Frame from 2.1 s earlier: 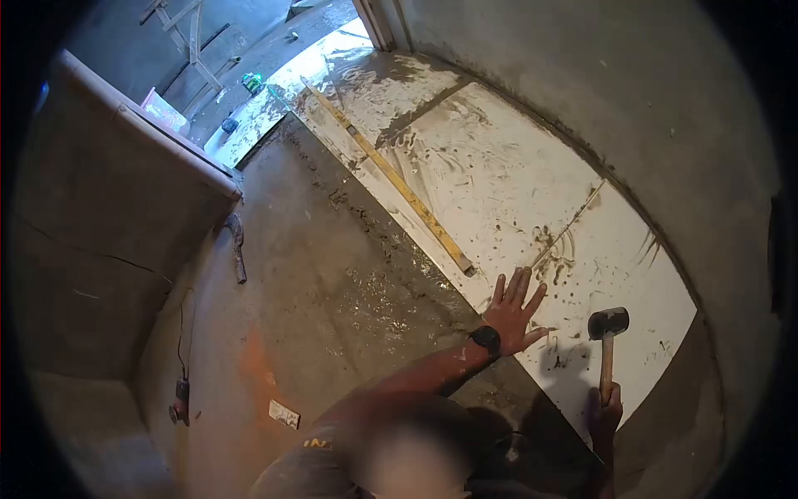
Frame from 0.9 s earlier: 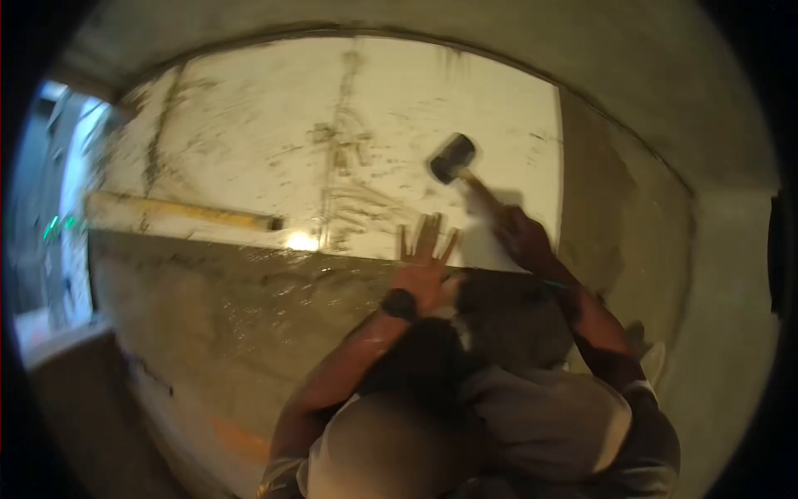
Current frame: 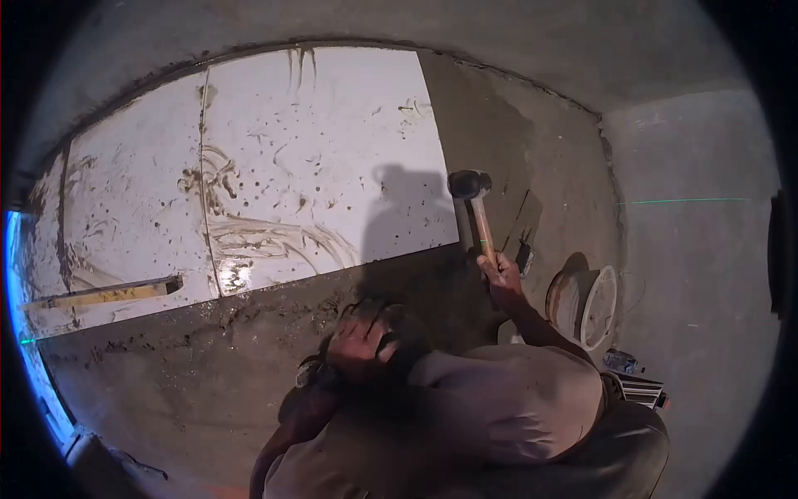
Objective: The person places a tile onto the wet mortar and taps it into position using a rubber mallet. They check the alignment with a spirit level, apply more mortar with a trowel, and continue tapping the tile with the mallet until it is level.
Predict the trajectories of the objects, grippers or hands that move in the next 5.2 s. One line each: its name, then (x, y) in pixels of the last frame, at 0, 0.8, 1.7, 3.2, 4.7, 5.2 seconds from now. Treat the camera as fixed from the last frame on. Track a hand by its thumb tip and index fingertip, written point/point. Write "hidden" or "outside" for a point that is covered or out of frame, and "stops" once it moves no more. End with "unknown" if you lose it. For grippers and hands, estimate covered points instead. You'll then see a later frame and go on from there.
rubber mallet with black head and wooden handle: (478, 210) (478, 180) (374, 143) (383, 134) (356, 145) (318, 139)
left hand: (396, 343)/(387, 309) (380, 336)/(365, 305) unknown
right hand: (479, 256)/(479, 262) (477, 224)/(471, 231) (403, 175)/(408, 152) (405, 171)/(410, 151) (382, 188)/(390, 170) (356, 186)/(356, 159)

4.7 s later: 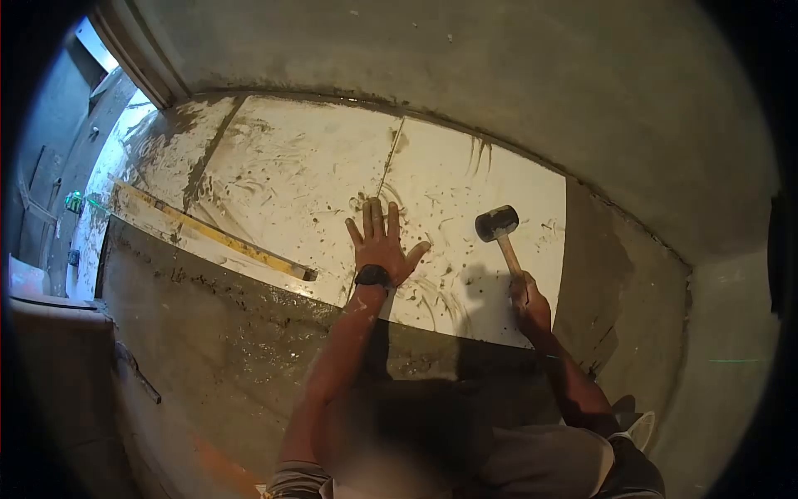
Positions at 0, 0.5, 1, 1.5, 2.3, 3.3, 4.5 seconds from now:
rubber mallet with black head and wooden handle: (505, 243) (483, 228) (481, 223) (492, 217) (494, 221) (502, 205) (507, 219)
right hand: (513, 285)/(521, 274) (498, 276)/(505, 255) (496, 267)/(505, 249) (505, 256)/(512, 244) (502, 270)/(510, 255) (516, 252)/(522, 236) (527, 274)/(535, 271)

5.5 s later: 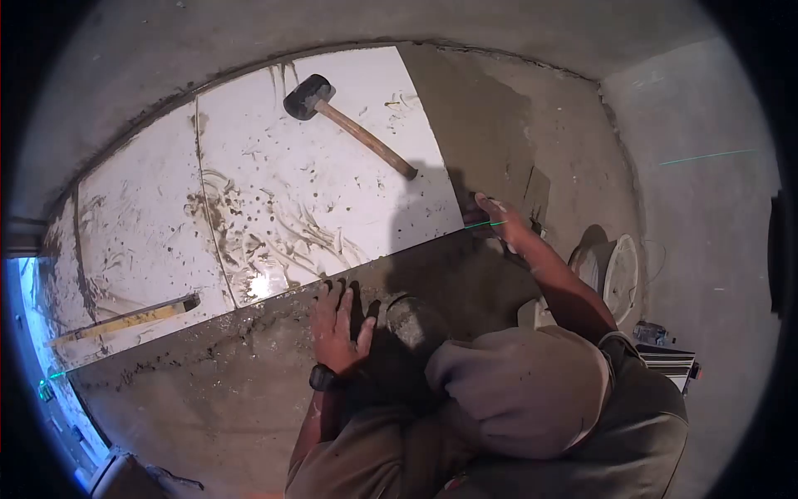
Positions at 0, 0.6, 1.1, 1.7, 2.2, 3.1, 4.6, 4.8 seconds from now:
rubber mallet with black head and wooden handle: (343, 121) (343, 121) (360, 119) (402, 120) (385, 130) (352, 120) (352, 126) (352, 126)
left hand: (369, 320)/(350, 290) (386, 293)/(357, 251) (382, 289)/(356, 248) unknown
right hand: (475, 194)/(469, 204) (396, 163)/(406, 136) (399, 150)/(409, 139) (452, 140)/(458, 161) (441, 143)/(452, 157) (372, 160)/(383, 168) (460, 192)/(463, 212) (462, 189)/(464, 211)

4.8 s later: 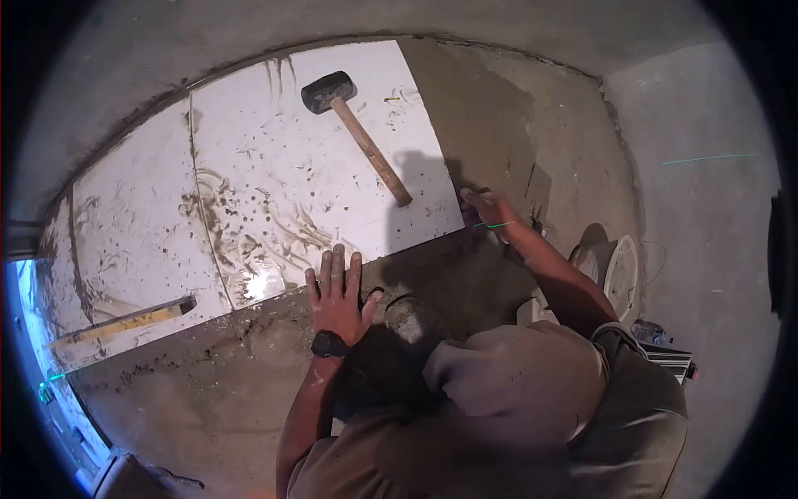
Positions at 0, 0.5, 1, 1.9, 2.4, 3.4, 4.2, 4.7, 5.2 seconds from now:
left hand: (378, 294)/(354, 255) (376, 298)/(354, 259) (380, 344)/(373, 326) (292, 296)/(268, 278) (264, 200)/(217, 175) (273, 206)/(221, 174) (279, 210)/(226, 180) (392, 321)/(353, 275) (387, 327)/(351, 284)

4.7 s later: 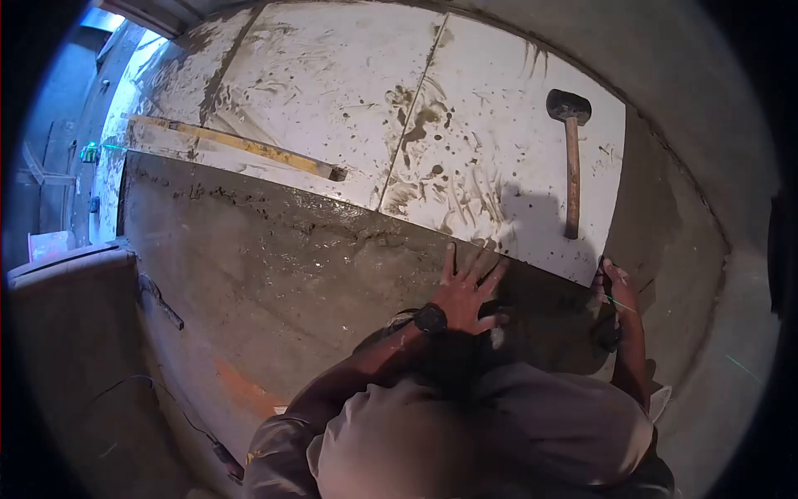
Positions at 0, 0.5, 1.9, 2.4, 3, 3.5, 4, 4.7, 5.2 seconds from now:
left hand: (503, 319)/(503, 261) (496, 321)/(500, 266) (491, 323)/(494, 296) (489, 321)/(493, 297) (488, 319)/(491, 296) (487, 318)/(490, 291) (487, 320)/(489, 295) (586, 297)/(596, 277) (539, 325)/(543, 306)
right hand: (607, 259)/(602, 274) (605, 262)/(597, 271) (606, 261)/(596, 268) (605, 260)/(596, 274) (605, 261)/(597, 272) (606, 260)/(599, 271) (608, 262)/(600, 271) (648, 373)/(652, 379) (622, 401)/(628, 400)

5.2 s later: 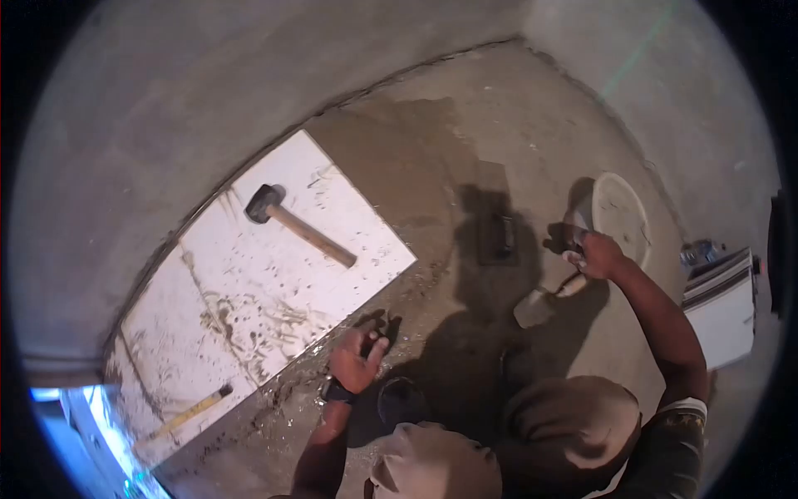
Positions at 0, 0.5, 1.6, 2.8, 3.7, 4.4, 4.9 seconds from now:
rubber mallet with black head and wooden handle: (294, 223) (294, 223) (294, 223) (246, 283) (259, 284) (266, 210) (258, 218)
left hand: (385, 342)/(374, 328) (398, 372)/(381, 366) (206, 413)/(192, 397) (256, 320)/(220, 324) (256, 322)/(220, 323) (228, 374)/(201, 375) (232, 381)/(199, 396)
right hand: (566, 260)/(576, 247) (524, 209)/(522, 200) (453, 233)/(455, 204) (281, 292)/(268, 278) (291, 296)/(280, 282) (296, 218)/(289, 204) (301, 251)/(278, 226)

